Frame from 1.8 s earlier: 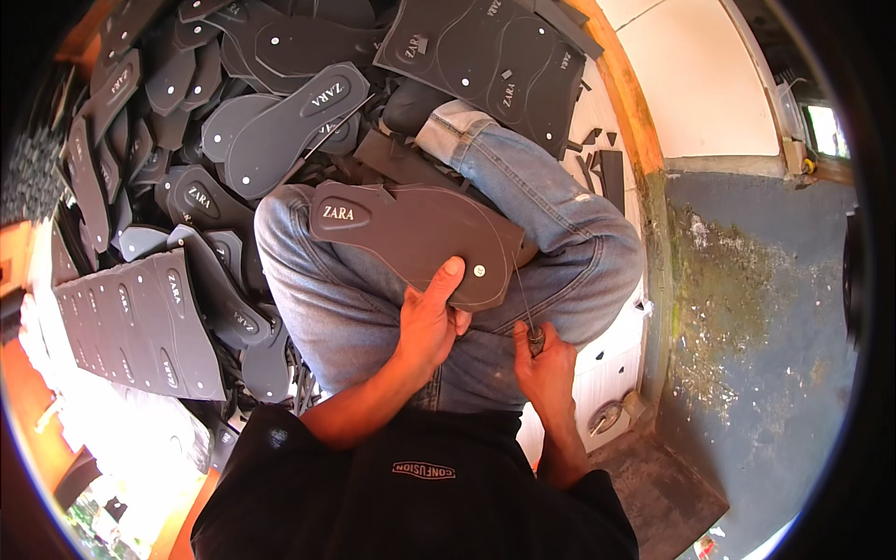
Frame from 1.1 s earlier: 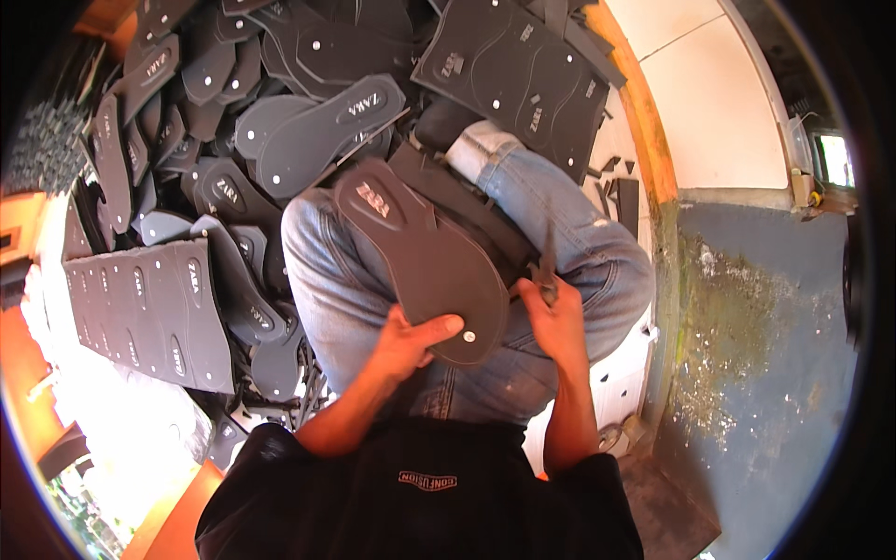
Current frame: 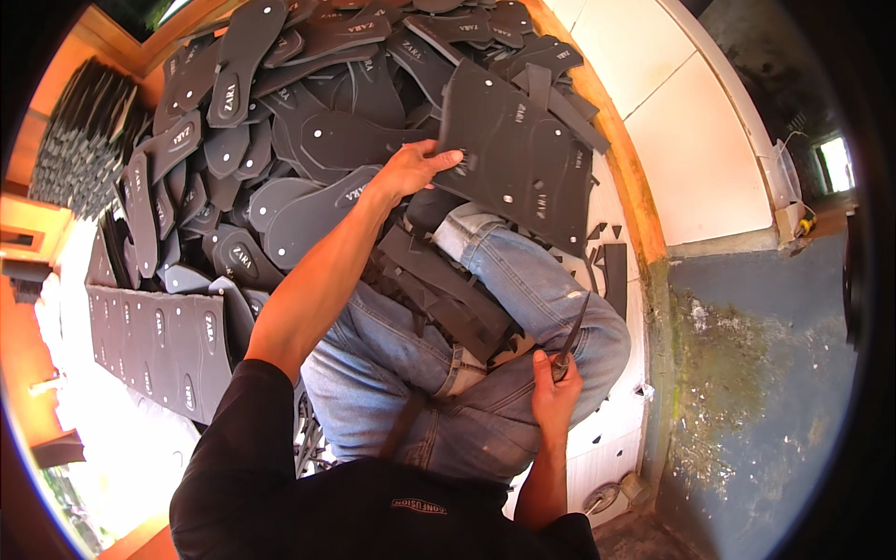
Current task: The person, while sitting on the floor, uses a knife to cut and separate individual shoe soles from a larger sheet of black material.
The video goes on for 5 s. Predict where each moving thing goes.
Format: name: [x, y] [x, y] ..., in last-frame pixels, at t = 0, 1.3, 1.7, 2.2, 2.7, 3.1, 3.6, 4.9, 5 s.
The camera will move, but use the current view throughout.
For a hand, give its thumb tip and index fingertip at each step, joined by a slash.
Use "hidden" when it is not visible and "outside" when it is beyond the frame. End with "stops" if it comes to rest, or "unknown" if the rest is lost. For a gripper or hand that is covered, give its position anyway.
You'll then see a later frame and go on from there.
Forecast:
knife with brownish blade: [571, 339] [559, 335] [560, 334] [557, 342] [550, 330] [579, 345] [645, 310] hidden hidden
knife with shiny pointed blade: hidden [379, 146] [372, 171] [372, 171] [374, 194] [562, 271] [638, 364] [538, 400] [523, 412]
black sheet with sole outlines: [518, 154] [525, 178] [525, 178] [527, 181] [521, 180] [521, 180] [522, 176] [469, 286] [463, 298]
left hand: [458, 157]/[444, 156] [384, 135]/[386, 131] [435, 156]/[417, 163] [449, 201]/[435, 198] [380, 207]/[371, 191] [523, 316]/[525, 300] [480, 212]/[483, 191] [418, 337]/[424, 342] [415, 346]/[423, 353]
right hand: [540, 354]/[543, 372] [535, 351]/[541, 368] [536, 354]/[542, 370] [535, 352]/[543, 368] [515, 345]/[511, 345] [522, 360]/[525, 348] [613, 377]/[613, 376] [502, 419]/[506, 410] [493, 431]/[496, 423]

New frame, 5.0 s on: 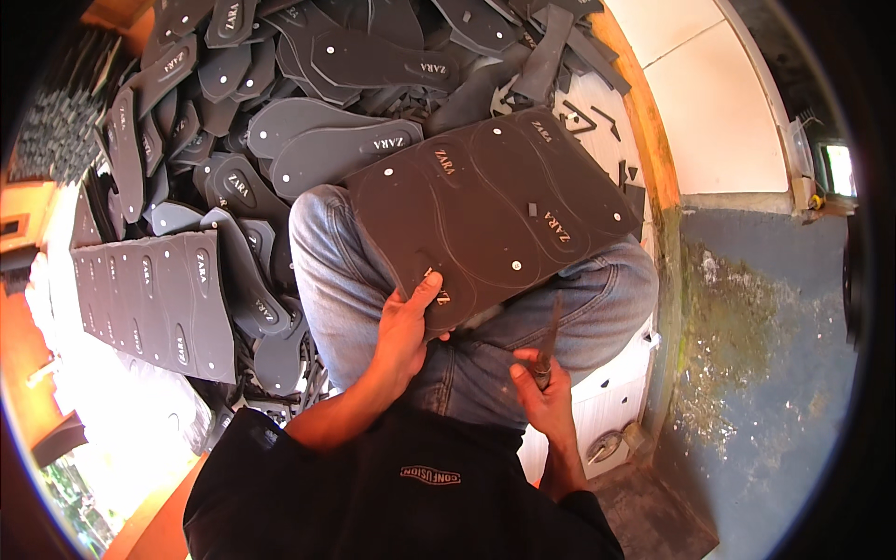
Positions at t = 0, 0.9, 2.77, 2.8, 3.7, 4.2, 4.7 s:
knife with shiny pointed blade: [547, 346] [514, 372] [485, 343] [485, 343] [448, 238] [438, 215] [454, 218]
black sheet with sole outlines: [493, 216] [494, 241] [479, 240] [480, 240] [477, 219] [475, 220] [475, 226]
left hand: [434, 272]/[441, 280] [436, 302]/[442, 310] [438, 309]/[443, 329] [439, 309]/[443, 329] [458, 286]/[465, 309] [453, 287]/[460, 309] [439, 291]/[453, 321]
right hand: [515, 368]/[517, 359] [512, 401]/[508, 394] [477, 348]/[477, 331] [476, 347]/[475, 329] [453, 304]/[457, 288] [440, 270]/[444, 261] [448, 252]/[450, 247]

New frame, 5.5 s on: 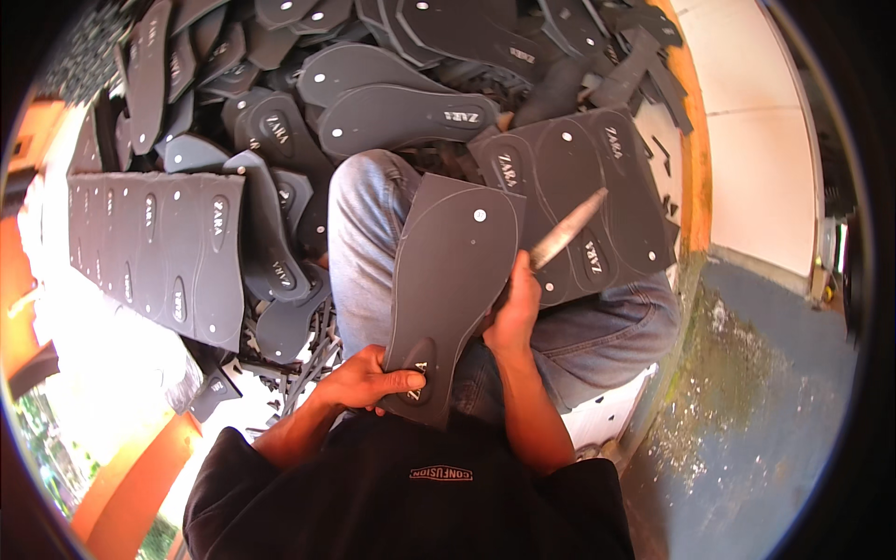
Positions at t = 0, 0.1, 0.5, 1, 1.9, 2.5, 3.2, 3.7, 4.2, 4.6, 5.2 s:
knife with shiny pointed blade: [557, 238] [590, 263] [551, 283] [530, 325] [615, 281] [563, 348] [581, 279] [538, 332] [523, 340] [549, 264] [570, 347]
black ZARA shoe sole: [448, 294] [456, 288] [454, 355] [461, 362] [521, 224] [517, 263] [478, 278] [448, 328] [453, 363] [454, 354] [484, 230]
left hand: [422, 376]/[414, 387] [433, 367]/[425, 376] [492, 262]/[473, 266] [499, 279]/[476, 288] [538, 295]/[540, 293] [547, 323]/[547, 328] [490, 362]/[492, 371] [447, 219]/[448, 229] [485, 277]/[473, 285] [478, 264]/[466, 265] [524, 296]/[529, 301]
right hand: [527, 252]/[490, 258] [559, 268]/[523, 262] [498, 320]/[499, 337] [526, 341]/[538, 354] [565, 294]/[554, 303] [551, 364]/[556, 384] [536, 308]/[529, 313] [505, 356]/[508, 371] [514, 350]/[525, 367] [529, 288]/[535, 299] [553, 359]/[556, 380]

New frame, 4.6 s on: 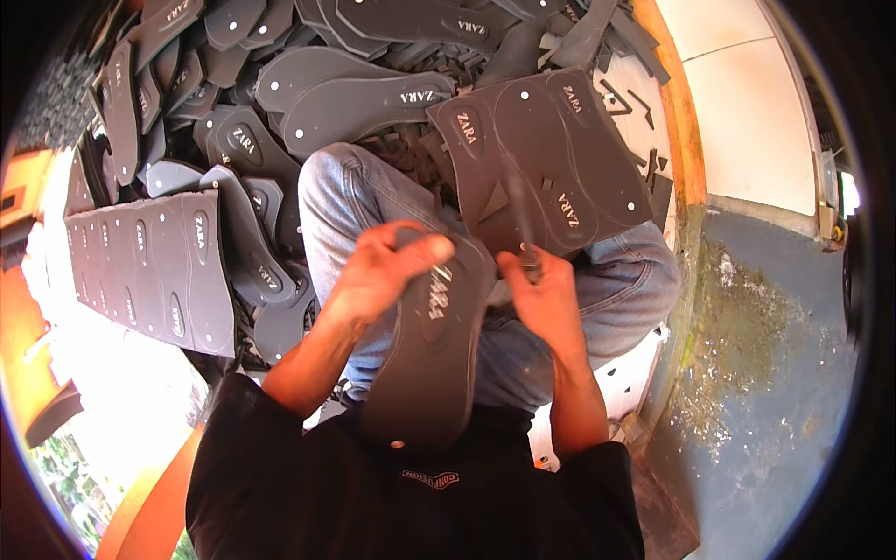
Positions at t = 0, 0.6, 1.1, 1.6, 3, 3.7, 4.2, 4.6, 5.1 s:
knife with shiny pointed blade: [524, 231] [563, 317] [536, 308] [589, 247] [550, 337] [534, 359] [524, 345] [519, 333] [515, 318]
black sheet with sole outlines: [542, 167] [542, 167] [542, 167] [542, 167] [527, 217] [533, 241] [516, 231] [512, 228] [503, 223]
black ZARA shoe sole: [430, 336] [440, 204] [434, 209] [444, 158] hidden hidden hidden hidden hidden
left hand: [440, 240]/[432, 244] [493, 266]/[502, 272] [499, 271]/[502, 287] [465, 267]/[465, 261] [470, 274]/[469, 263] [472, 289]/[472, 278] [465, 291]/[463, 279] [462, 295]/[458, 279] [461, 297]/[466, 286]
right hand: [504, 258]/[515, 270] [545, 332]/[552, 354] [532, 327]/[541, 348] [560, 269]/[561, 287] [534, 360]/[545, 379] [524, 383]/[533, 396] [518, 369]/[523, 382] [512, 355]/[518, 365] [506, 337]/[511, 336]

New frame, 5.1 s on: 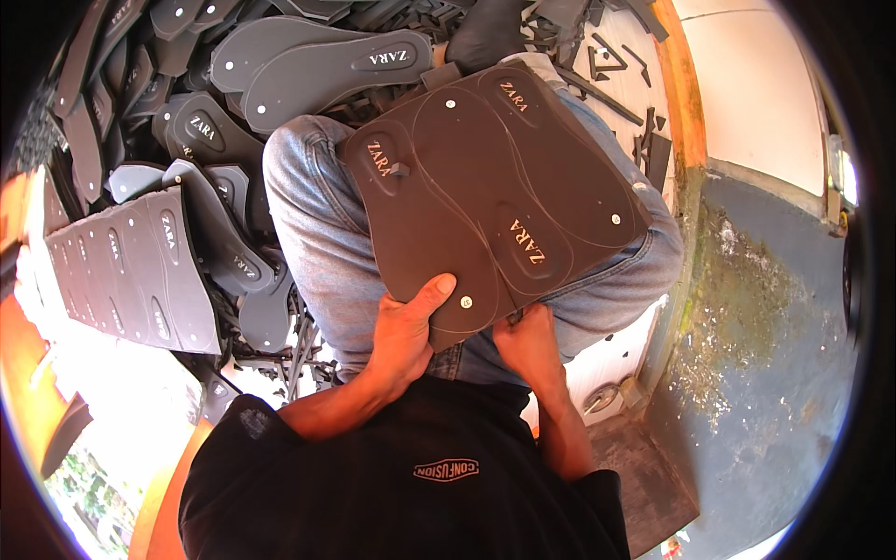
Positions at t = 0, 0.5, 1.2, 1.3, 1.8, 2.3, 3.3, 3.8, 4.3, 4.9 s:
knife with shiny pointed blade: [507, 291] [505, 279] [445, 191] [443, 187] [429, 152] [473, 167] [579, 212] [498, 287] [483, 240] [660, 194]
black sheet with sole outlines: [490, 196] [488, 197] [482, 192] [484, 191] [487, 189] [491, 180] [516, 141] stops
black ZARA shoe sole: hidden hidden hidden hidden hidden hidden [382, 199] [398, 326] [416, 330] [436, 166]
left hand: [446, 277]/[452, 263] [447, 280]/[452, 266] [450, 276]/[455, 262] [450, 275]/[456, 261] [459, 267]/[467, 260] [469, 252]/[478, 254] [196, 229]/[260, 178] [397, 235]/[409, 231] [437, 255]/[441, 248] [477, 231]/[494, 220]
right hand: [499, 312]/[503, 310] [485, 289]/[488, 260] [463, 245]/[472, 218] [457, 241]/[468, 215] [438, 227]/[453, 203] [434, 211]/[451, 192] [516, 256]/[519, 264] [487, 294]/[511, 314] [471, 248]/[487, 251] [587, 187]/[577, 200]

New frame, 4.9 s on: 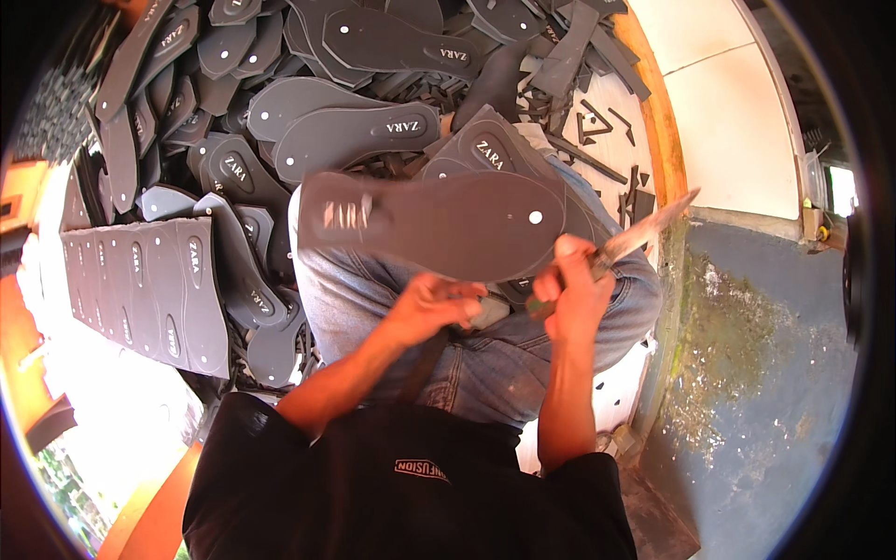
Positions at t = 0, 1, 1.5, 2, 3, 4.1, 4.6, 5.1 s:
knife with shiny pointed blade: [627, 241] [526, 299] [516, 327] [495, 333] [564, 310] [560, 279] [589, 282] [603, 299]
black sheet with sole outlines: [504, 165] [504, 165] [504, 165] [504, 165] [504, 165] [504, 165] [504, 165] [514, 212]
black ZARA shoe sole: [437, 224] [441, 269] [406, 305] [415, 367] [435, 218] [403, 108] outside outside
left hand: [470, 280]/[485, 272] [479, 319]/[481, 314] [347, 223]/[361, 226] [420, 267]/[429, 276] [473, 259]/[478, 276] [440, 225]/[437, 217] [462, 270]/[466, 271] [521, 262]/[517, 258]
right hand: [563, 240]/[555, 252] [516, 305]/[525, 318] [475, 367]/[482, 377] [482, 339]/[501, 358] [540, 321]/[548, 346] [538, 303]/[545, 323] [556, 300]/[555, 323] [567, 304]/[562, 320]

